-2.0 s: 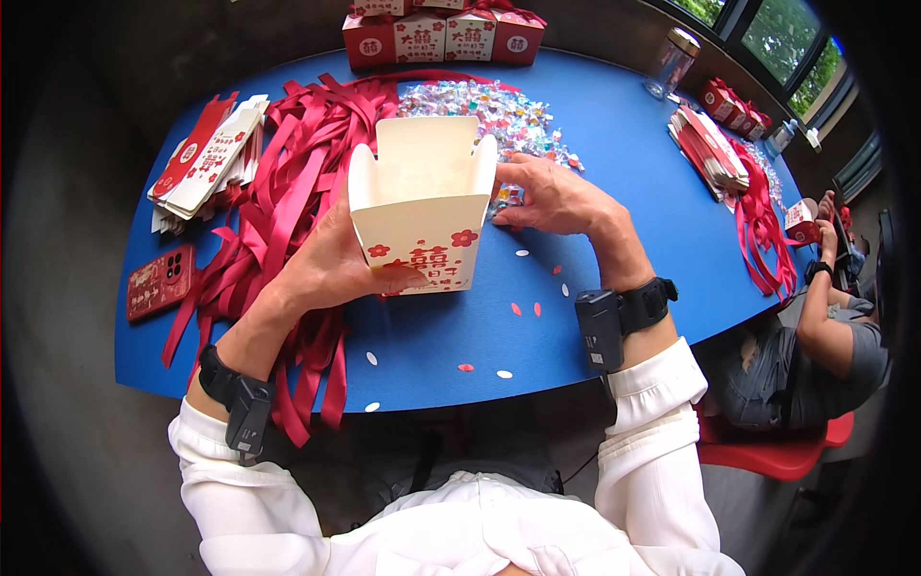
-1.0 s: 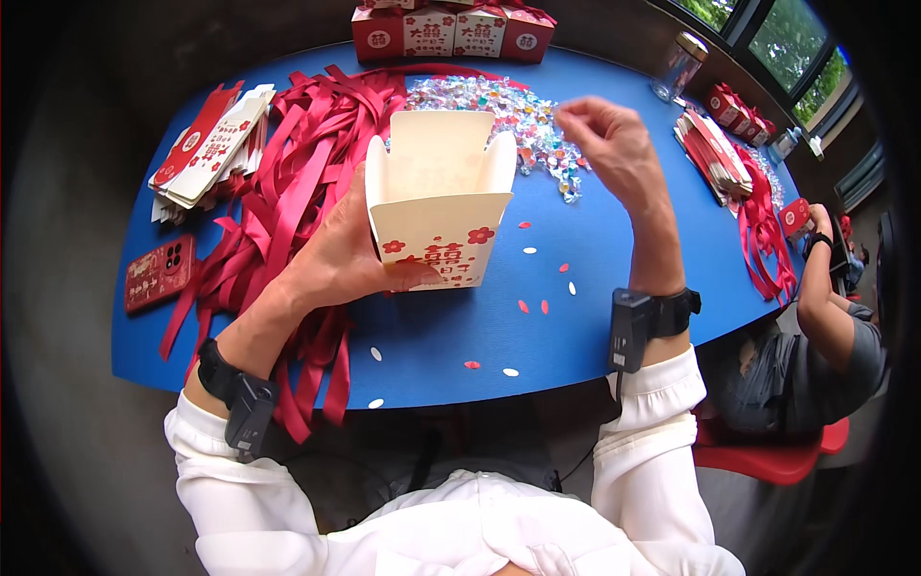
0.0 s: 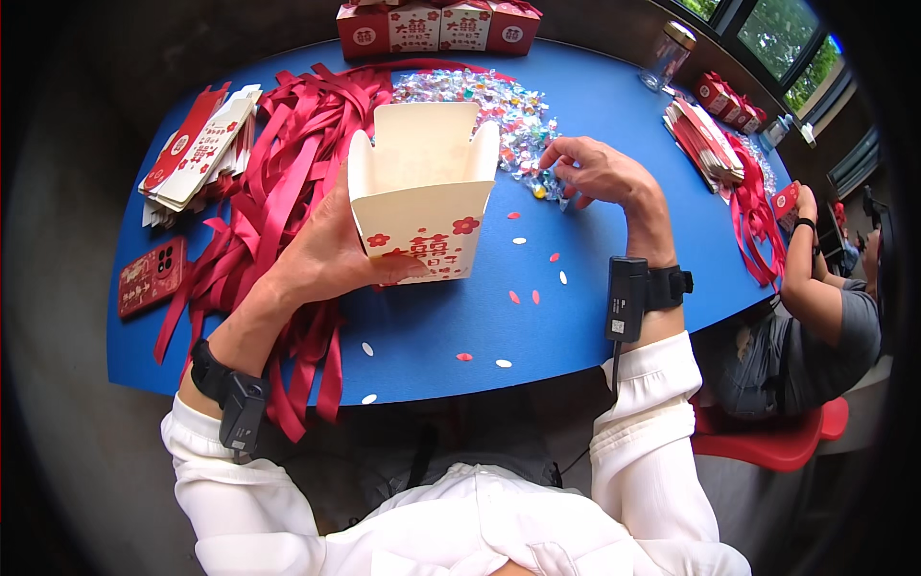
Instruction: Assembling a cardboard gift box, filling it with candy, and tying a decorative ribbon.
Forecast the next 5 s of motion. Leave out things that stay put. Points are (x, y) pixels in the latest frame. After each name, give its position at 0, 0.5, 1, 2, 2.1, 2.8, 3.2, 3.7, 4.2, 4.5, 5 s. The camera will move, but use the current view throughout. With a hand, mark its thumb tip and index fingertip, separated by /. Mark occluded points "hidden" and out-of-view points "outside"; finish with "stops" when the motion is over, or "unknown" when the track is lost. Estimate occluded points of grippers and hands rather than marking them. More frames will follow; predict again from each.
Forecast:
red and white cardboard gift box: (422, 197) (423, 197) (424, 201) (430, 203) (431, 203) (434, 204) (433, 204) (433, 205) (440, 202) (434, 211) (422, 202)
pinch of wrapped candies: hidden hidden hidden hidden hidden (525, 172) (524, 173) (525, 134) (506, 126) (438, 196) hidden
right hand: (554, 163)/(546, 165) (535, 191)/(542, 173) (547, 166)/(548, 157) (516, 182)/(516, 149) (515, 185)/(516, 150) (511, 190)/(508, 171) (511, 186)/(509, 173) (509, 146)/(513, 136) (503, 124)/(510, 91) (460, 190)/(450, 164) (518, 144)/(501, 137)

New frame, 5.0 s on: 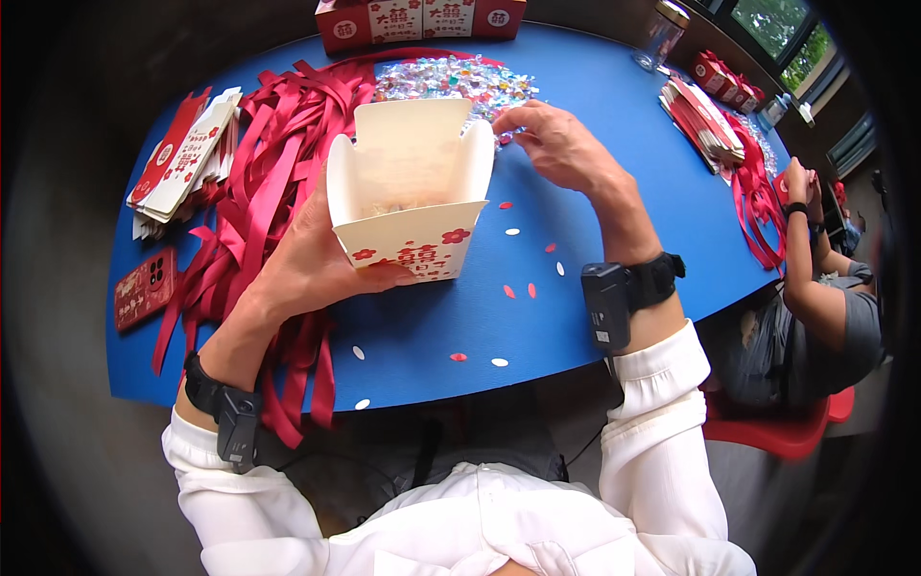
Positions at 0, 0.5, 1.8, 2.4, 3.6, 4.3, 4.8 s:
red and white cardboard gift box: (410, 197) (414, 196) (415, 197) (421, 199) (429, 207) (464, 306) (466, 294)
pinch of wrapped candies: hidden hidden (508, 174) (497, 74) hidden hidden hidden
left hand: (400, 282)/(382, 159) (402, 283)/(389, 162) (405, 281)/(389, 151) (409, 286)/(396, 151) (401, 293)/(386, 154) (418, 354)/(442, 217) (422, 344)/(447, 215)
right hand: (513, 131)/(495, 125) (534, 148)/(496, 146) (504, 189)/(496, 167) (489, 101)/(482, 57) (492, 145)/(485, 131) (510, 138)/(510, 129) (414, 193)/(392, 164)

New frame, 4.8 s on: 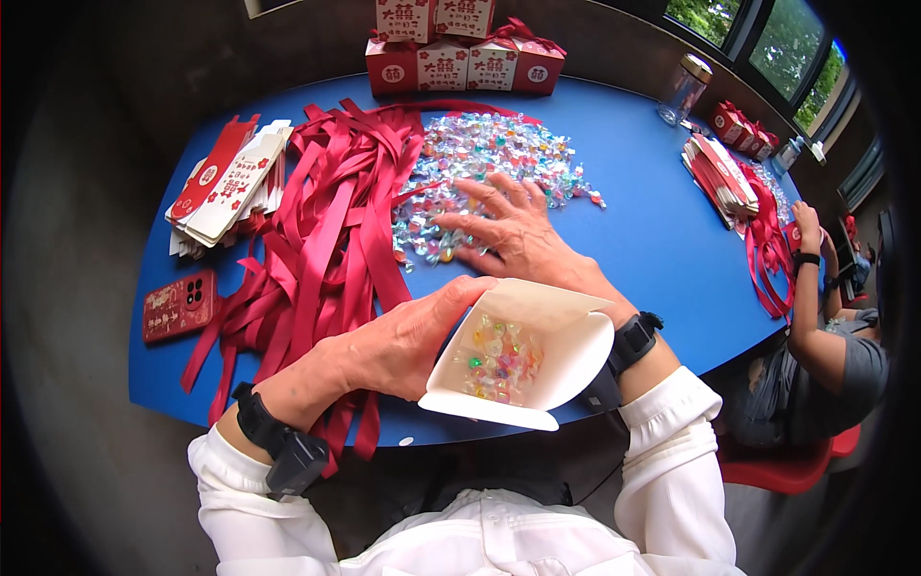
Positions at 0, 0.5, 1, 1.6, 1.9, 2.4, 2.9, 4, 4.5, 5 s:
red and white cardboard gift box: (514, 354) (513, 349) (499, 333) (454, 251) (457, 253) (448, 273) (452, 280) stops
left hand: (468, 393)/(504, 288) (467, 392)/(500, 281) (451, 392)/(484, 268) (446, 342)/(435, 208) (453, 325)/(401, 179) (429, 280)/(410, 192) (427, 284)/(432, 195) (437, 270)/(434, 185) (458, 299)/(427, 194) (453, 295)/(437, 194)
right hand: (459, 253)/(441, 224) (471, 253)/(446, 228) (545, 176)/(547, 174) (517, 232)/(506, 187) (510, 284)/(494, 147) (481, 268)/(472, 203) (473, 269)/(472, 222) (455, 267)/(443, 177) (443, 292)/(447, 187) (465, 263)/(450, 189)

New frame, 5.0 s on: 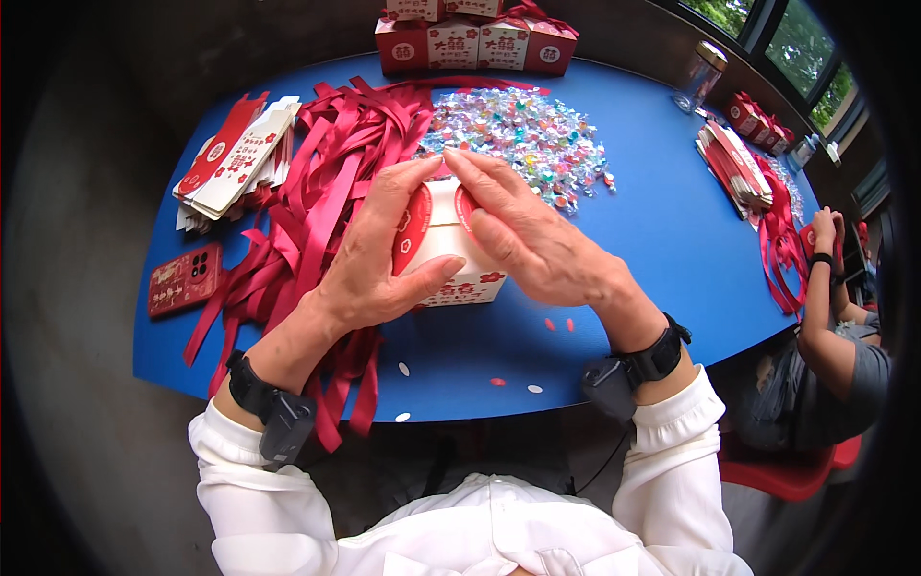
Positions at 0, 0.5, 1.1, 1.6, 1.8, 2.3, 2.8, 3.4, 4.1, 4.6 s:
left hand: (451, 262)/(437, 159) (454, 257)/(449, 237) (441, 258)/(440, 252) (455, 258)/(433, 253) (459, 257)/(433, 254) (458, 255)/(434, 251) (455, 251)/(431, 250) (451, 251)/(430, 248) (457, 262)/(434, 250) (420, 240)/(378, 141)
right hand: (462, 227)/(450, 155) (469, 215)/(474, 221) (477, 230)/(475, 239) (454, 246)/(451, 234) (455, 253)/(452, 239) (471, 244)/(457, 224) (469, 241)/(438, 200) (460, 236)/(444, 203) (484, 215)/(461, 185) (478, 234)/(470, 224)

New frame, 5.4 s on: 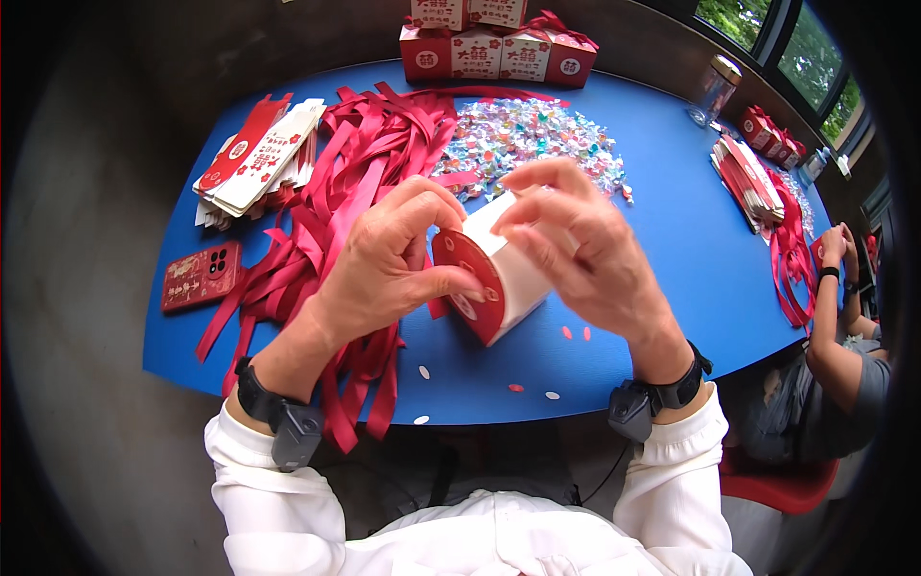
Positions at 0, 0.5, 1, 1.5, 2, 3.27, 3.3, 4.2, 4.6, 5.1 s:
red and white cardboard gift box: (492, 271) (500, 276) (498, 279) (497, 282) (496, 281) (517, 265) (516, 266) (509, 277) (505, 280) (503, 265)
left hand: (482, 299)/(450, 240) (481, 262)/(455, 254) (475, 276)/(458, 262) (477, 272)/(460, 260) (478, 273)/(455, 261) (492, 318)/(483, 286) (493, 319)/(491, 283) (495, 288)/(488, 260) (437, 212)/(431, 204) (351, 182)/(341, 187)
right hand: (500, 237)/(503, 223) (510, 272)/(501, 261) (504, 276)/(496, 259) (499, 270)/(500, 260) (508, 273)/(509, 253) (577, 199)/(563, 156) (571, 199)/(558, 153) (504, 231)/(483, 187) (504, 299)/(478, 212) (522, 274)/(491, 198)

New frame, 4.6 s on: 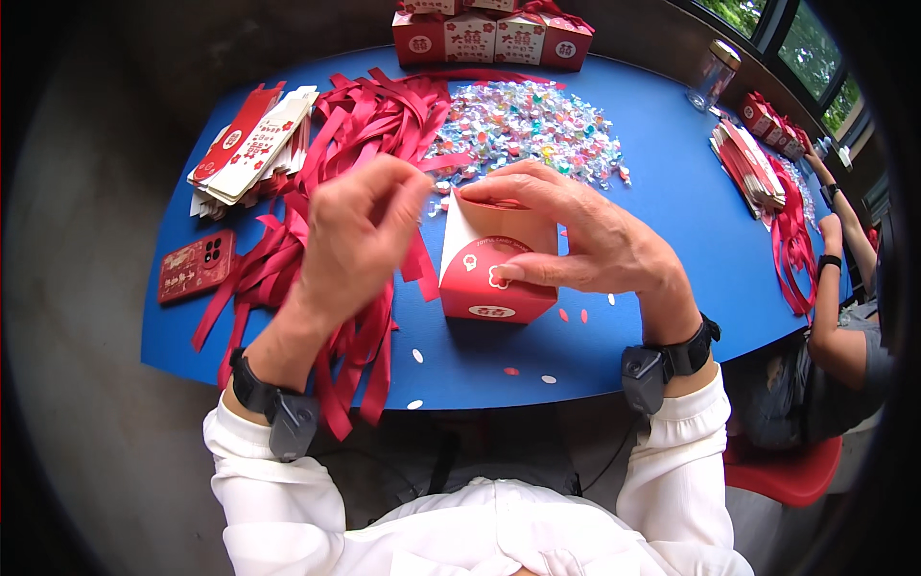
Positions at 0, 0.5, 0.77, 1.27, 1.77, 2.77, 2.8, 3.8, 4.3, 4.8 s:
red satin ribbon: hidden (351, 177) (367, 153) (348, 101) (445, 66) (508, 128) (512, 129) (605, 101) (603, 97) (613, 140)
left hand: (425, 189)/(419, 181) (341, 164)/(331, 170) (350, 149)/(348, 150) (339, 92)/(347, 96) (428, 32)/(454, 14) (484, 149)/(479, 136) (484, 150)/(480, 143) (587, 116)/(574, 110) (497, 84)/(506, 106) (555, 134)/(547, 142)
right hand: (495, 277)/(467, 188) (512, 250)/(480, 172) (532, 226)/(494, 166) (527, 227)/(490, 168) (562, 135)/(528, 81) (602, 88)/(575, 90) (604, 86)/(578, 89) (663, 93)/(634, 76) (711, 91)/(694, 92) (558, 145)/(550, 114)

